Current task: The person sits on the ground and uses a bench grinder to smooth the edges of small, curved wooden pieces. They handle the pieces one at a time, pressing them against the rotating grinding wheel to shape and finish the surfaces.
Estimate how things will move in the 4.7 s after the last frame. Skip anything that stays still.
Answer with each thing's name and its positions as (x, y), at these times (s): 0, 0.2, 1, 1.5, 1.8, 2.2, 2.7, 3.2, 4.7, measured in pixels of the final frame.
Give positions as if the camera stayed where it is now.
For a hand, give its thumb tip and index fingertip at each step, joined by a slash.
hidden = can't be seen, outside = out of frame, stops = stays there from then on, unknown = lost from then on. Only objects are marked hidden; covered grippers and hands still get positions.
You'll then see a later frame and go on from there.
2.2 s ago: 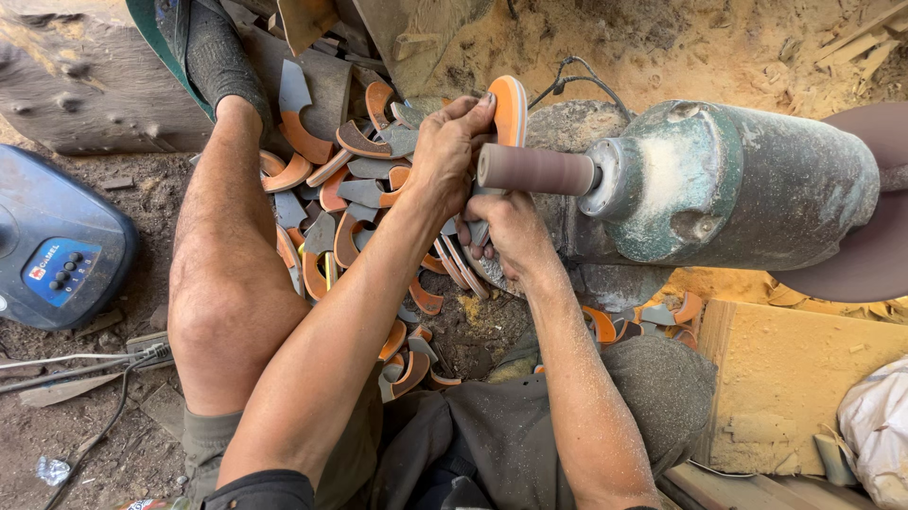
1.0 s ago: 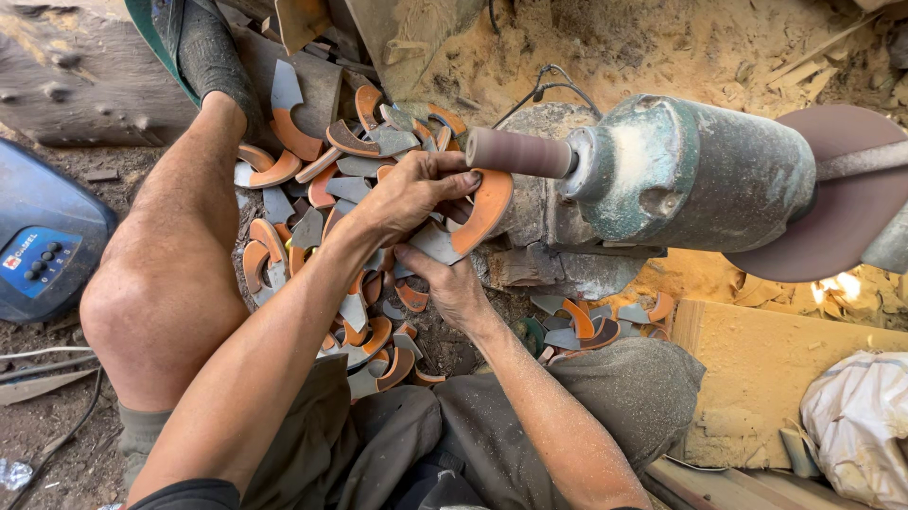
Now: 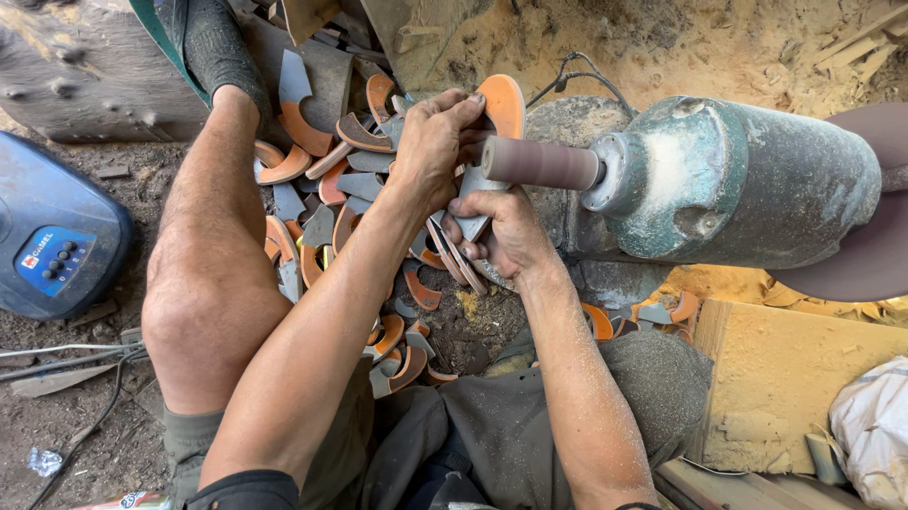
curved orange and grey knife-shaped wooden piece: (497, 142) (494, 177) (500, 259) (514, 253) (513, 246) (507, 205) (511, 155) (512, 247) (511, 163)
left hand: (475, 97)/(487, 105) (479, 110)/(491, 114) (478, 210)/(501, 190) (489, 210)/(509, 179) (490, 197)/(509, 178) (497, 136)/(511, 120) (494, 92)/(513, 84) (488, 191)/(500, 174) (497, 93)/(492, 102)
right hand: (460, 200)/(453, 195) (452, 219)/(445, 217) (517, 284)/(508, 262) (542, 263)/(529, 252) (540, 256)/(523, 248) (534, 213)/(507, 233) (531, 181)/(516, 190) (538, 253)/(520, 260) (513, 190)/(500, 199)

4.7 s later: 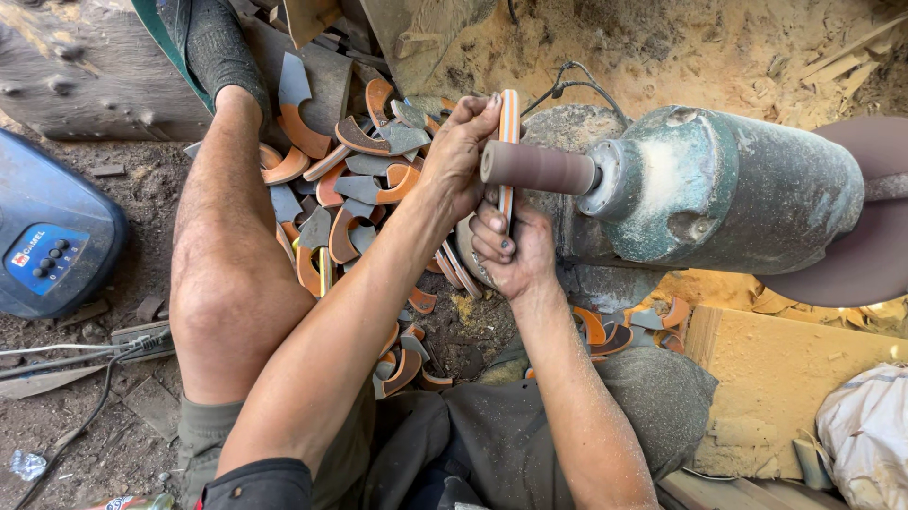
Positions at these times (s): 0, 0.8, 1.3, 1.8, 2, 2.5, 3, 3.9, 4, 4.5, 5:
curved orange and grey knife-shaped wooden piece: (508, 163) (497, 248) (493, 256) (485, 248) (486, 244) (488, 244) (468, 223) (525, 130) (525, 129) (523, 131) (501, 182)
left hand: (495, 96)/(490, 104) (485, 207)/(495, 191) (488, 207)/(501, 201) (485, 184)/(504, 176) (488, 169)/(508, 161) (488, 169)/(508, 167) (463, 160)/(482, 157) (500, 125)/(519, 129) (501, 126)/(520, 127) (506, 148)/(515, 138) (490, 169)/(507, 167)
right hand: (510, 189)/(498, 197) (515, 268)/(482, 266) (514, 236)/(495, 228) (508, 215)/(481, 224) (511, 201)/(483, 211) (510, 202)/(485, 217) (448, 260)/(455, 259) (482, 175)/(478, 185) (482, 174)/(477, 182) (483, 186)/(479, 191) (474, 227)/(478, 237)

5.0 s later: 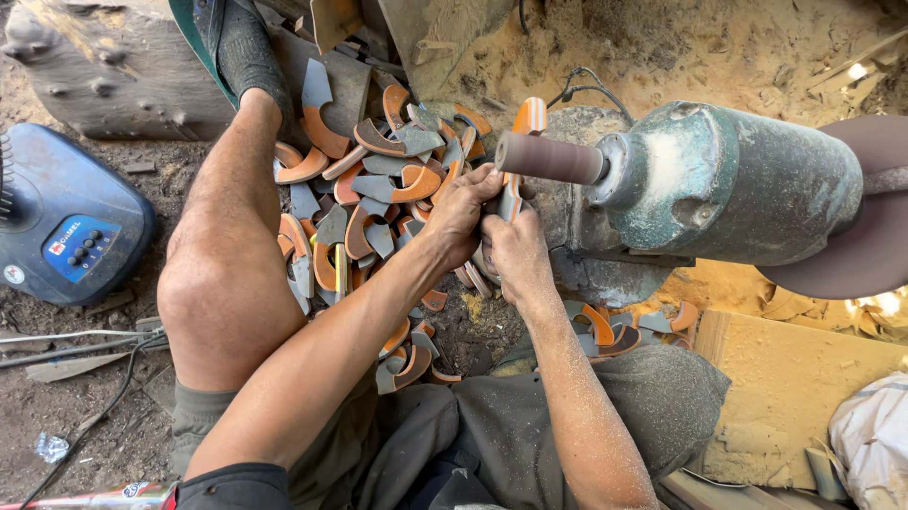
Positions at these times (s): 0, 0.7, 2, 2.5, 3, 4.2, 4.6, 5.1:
curved orange and grey knife-shaped wooden piece: (514, 177) (515, 184) (503, 214) (521, 179) (508, 220) (522, 177) (510, 205) (501, 248)
left hand: (503, 165)/(519, 164) (501, 159)/(517, 150) (487, 178)/(506, 179) (511, 144)/(524, 146) (488, 196)/(505, 197) (506, 142)/(521, 149) (489, 176)/(500, 185) (476, 223)/(481, 229)
right hand: (486, 219)/(490, 228) (498, 215)/(516, 221) (506, 242)/(513, 242) (503, 207)/(518, 202) (524, 248)/(522, 246) (515, 213)/(518, 207) (527, 236)/(525, 238) (530, 269)/(520, 263)

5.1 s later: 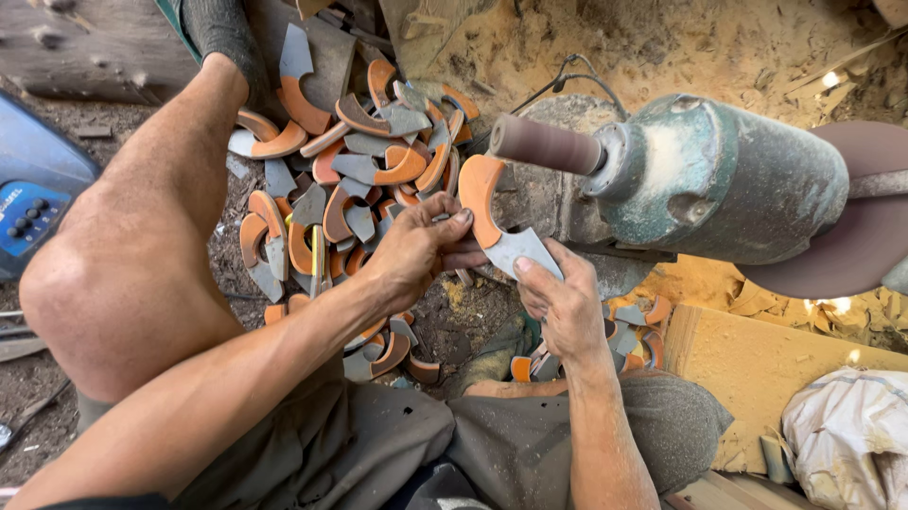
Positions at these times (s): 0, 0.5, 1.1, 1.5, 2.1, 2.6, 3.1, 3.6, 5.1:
curved orange and grey knife-shaped wooden piece: (494, 237) (487, 202) (508, 155) (504, 180) (512, 168) (512, 160) (500, 188) (498, 212) (478, 203)
left hand: (469, 210)/(473, 217) (472, 122)/(488, 136) (498, 54)/(520, 47) (507, 82)/(520, 88) (487, 73)/(508, 71) (492, 60)/(514, 59) (497, 91)/(509, 100) (503, 133)/(529, 146) (483, 139)/(495, 130)
right hand: (523, 259)/(513, 253) (520, 225)/(489, 230) (527, 180)/(495, 163) (515, 208)/(490, 195) (527, 191)/(505, 173) (530, 180)/(507, 164) (502, 212)/(487, 201) (496, 237)/(482, 226) (465, 233)/(465, 242)

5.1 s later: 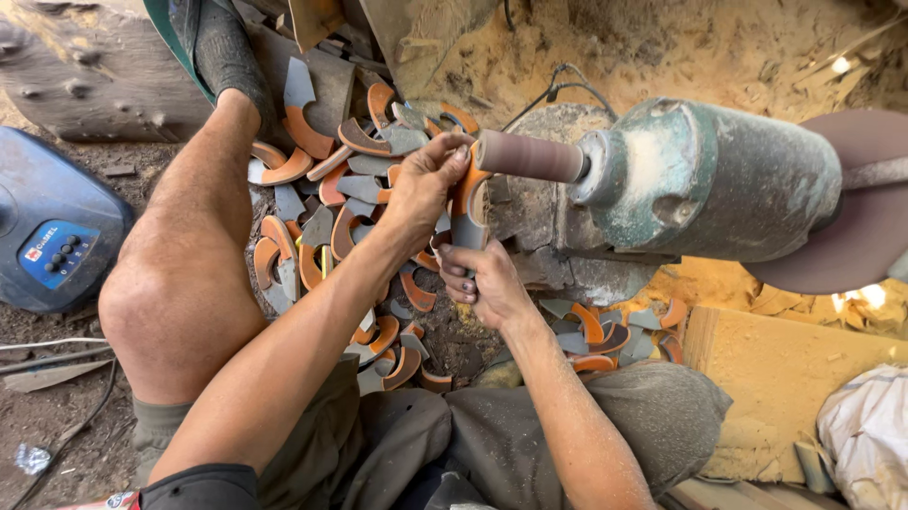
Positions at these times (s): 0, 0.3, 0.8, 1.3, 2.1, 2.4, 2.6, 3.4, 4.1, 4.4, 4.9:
curved orange and grey knife-shaped wooden piece: (468, 213) (502, 136) (506, 119) (506, 126) (500, 125) (503, 124) (505, 127) (495, 197) (488, 193) (496, 177) (497, 179)
left hand: (469, 150)/(482, 140) (472, 153)/(489, 146) (481, 117)/(501, 121) (481, 138)/(499, 136) (503, 151)/(511, 128) (500, 148)/(512, 125) (502, 152)/(516, 141) (445, 198)/(450, 182) (479, 152)/(483, 124) (489, 133)/(496, 114) (486, 141)/(490, 115)
right hand: (456, 242)/(457, 252) (460, 200)/(468, 217) (448, 164)/(455, 180) (454, 188)/(461, 198) (486, 181)/(494, 178) (487, 182)/(493, 181) (487, 192)/(490, 190) (539, 213)/(534, 205) (460, 208)/(461, 219) (467, 196)/(471, 215) (467, 196)/(471, 214)

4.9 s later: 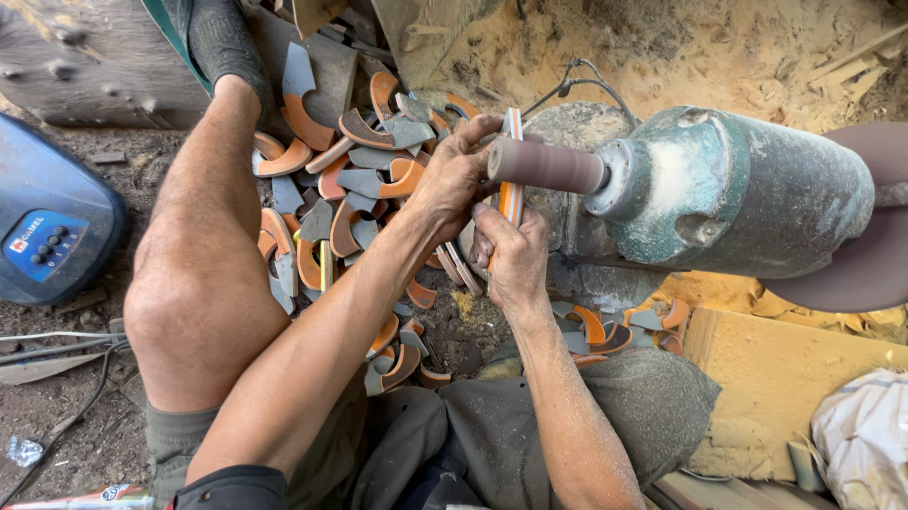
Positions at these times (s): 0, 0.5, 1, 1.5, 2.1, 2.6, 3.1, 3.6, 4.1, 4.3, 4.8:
curved orange and grey knife-shaped wooden piece: (511, 193) (510, 219) (514, 189) (507, 211) (505, 232) (523, 183) (509, 242) (505, 193) (502, 245) (498, 257) (502, 244)
left hand: (500, 152)/(504, 125) (504, 172)/(523, 151) (512, 149)/(517, 119) (506, 167)/(521, 146) (500, 190)/(519, 172) (524, 142)/(531, 111) (505, 207)/(520, 176) (500, 135)/(508, 116) (499, 191)/(508, 173) (492, 207)/(494, 184) (501, 169)/(519, 166)
right hand: (480, 211)/(484, 229) (481, 227)/(478, 243) (484, 203)/(484, 218) (479, 224)/(479, 245) (482, 255)/(480, 275) (502, 203)/(506, 222) (482, 265)/(481, 282) (483, 190)/(478, 197) (476, 246)/(470, 256) (494, 253)/(484, 250) (511, 208)/(492, 213)

